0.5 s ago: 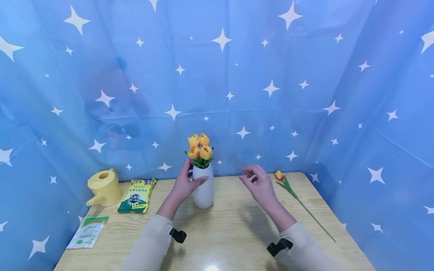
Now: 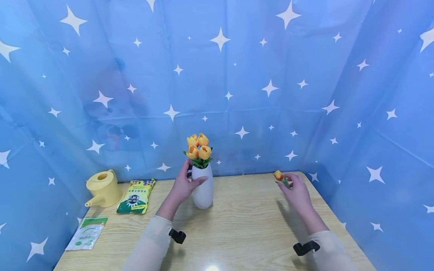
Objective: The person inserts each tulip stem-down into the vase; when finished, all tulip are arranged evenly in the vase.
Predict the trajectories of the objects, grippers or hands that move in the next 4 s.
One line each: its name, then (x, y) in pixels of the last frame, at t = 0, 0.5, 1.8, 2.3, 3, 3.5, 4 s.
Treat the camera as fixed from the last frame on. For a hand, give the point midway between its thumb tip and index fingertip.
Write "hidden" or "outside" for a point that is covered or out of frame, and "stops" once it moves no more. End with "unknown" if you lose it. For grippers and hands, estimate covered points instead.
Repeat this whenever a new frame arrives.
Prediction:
yellow-orange tulip with green stem: (286, 184) (292, 193) (293, 194) (288, 192) (271, 182) (264, 184) (273, 184)
right hand: (287, 180) (299, 193) (301, 196) (296, 194) (282, 184) (273, 184) (269, 183)

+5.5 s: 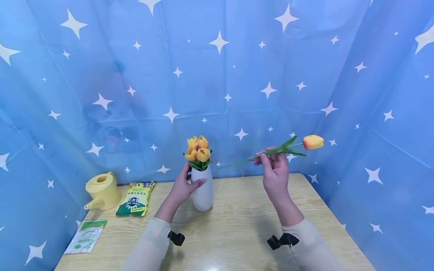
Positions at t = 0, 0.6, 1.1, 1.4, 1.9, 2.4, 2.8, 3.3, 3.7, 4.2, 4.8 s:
yellow-orange tulip with green stem: (275, 151) (259, 139) (238, 129) (231, 131) (222, 140) (216, 152) (215, 154) (215, 153) (214, 156) stops
right hand: (269, 152) (255, 142) (236, 133) (230, 135) (222, 145) (216, 159) (218, 158) (219, 154) (217, 160) (216, 158) (214, 156)

